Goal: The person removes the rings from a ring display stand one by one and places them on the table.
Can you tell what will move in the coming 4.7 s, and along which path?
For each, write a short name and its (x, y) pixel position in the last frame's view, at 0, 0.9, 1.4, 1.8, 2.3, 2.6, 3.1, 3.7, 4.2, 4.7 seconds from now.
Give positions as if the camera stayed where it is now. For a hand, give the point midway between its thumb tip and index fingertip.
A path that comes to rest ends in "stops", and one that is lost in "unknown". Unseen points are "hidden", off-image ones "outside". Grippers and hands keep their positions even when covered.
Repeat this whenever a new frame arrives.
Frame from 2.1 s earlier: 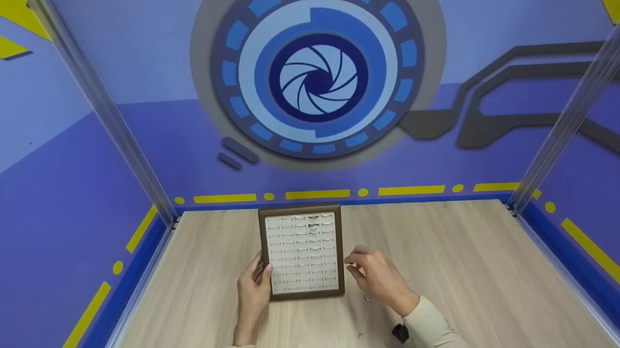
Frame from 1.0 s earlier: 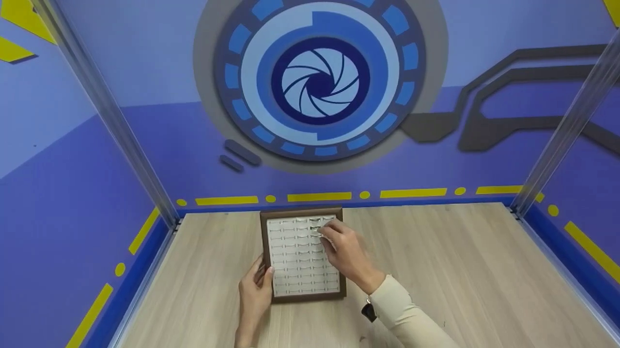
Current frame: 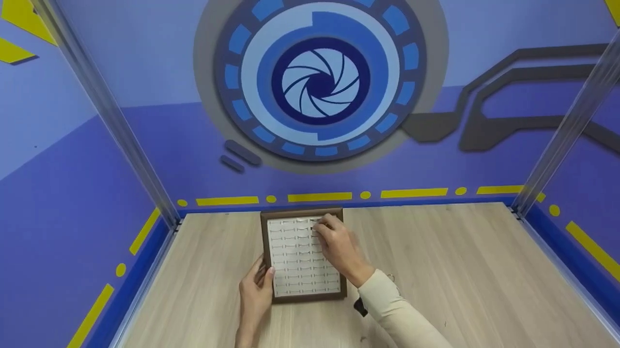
dark metal ring: (314, 228) (314, 228) (316, 229) (318, 230) (327, 240) (335, 245) (351, 257) (366, 270) (374, 281) (380, 292)
right hand: (319, 232) (321, 234) (321, 235) (323, 237) (333, 247) (340, 252) (354, 265) (371, 278) (378, 288) (385, 301)

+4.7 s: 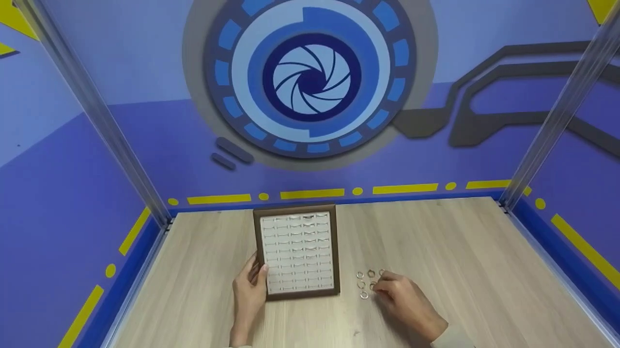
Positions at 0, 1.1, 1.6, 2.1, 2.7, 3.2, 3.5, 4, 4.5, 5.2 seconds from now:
right hand: (378, 295) (380, 300) (379, 299) (380, 291) (361, 268) (342, 246) (331, 236) (317, 224) stops

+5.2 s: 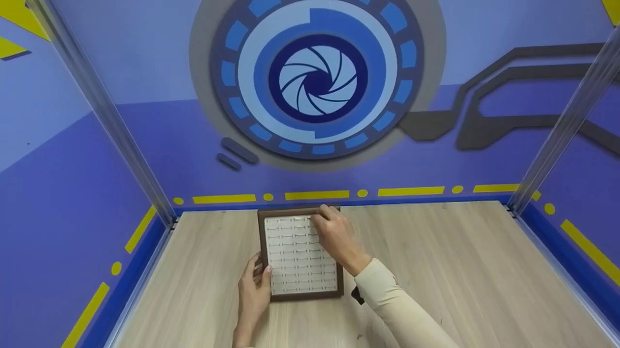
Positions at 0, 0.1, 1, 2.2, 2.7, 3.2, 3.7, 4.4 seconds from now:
thin metallic ring: (312, 218) (311, 218) (312, 219) (324, 235) (339, 248) (357, 257) (374, 268) (388, 281)
right hand: (318, 222) (319, 222) (319, 223) (328, 242) (343, 255) (361, 266) (377, 275) (391, 288)

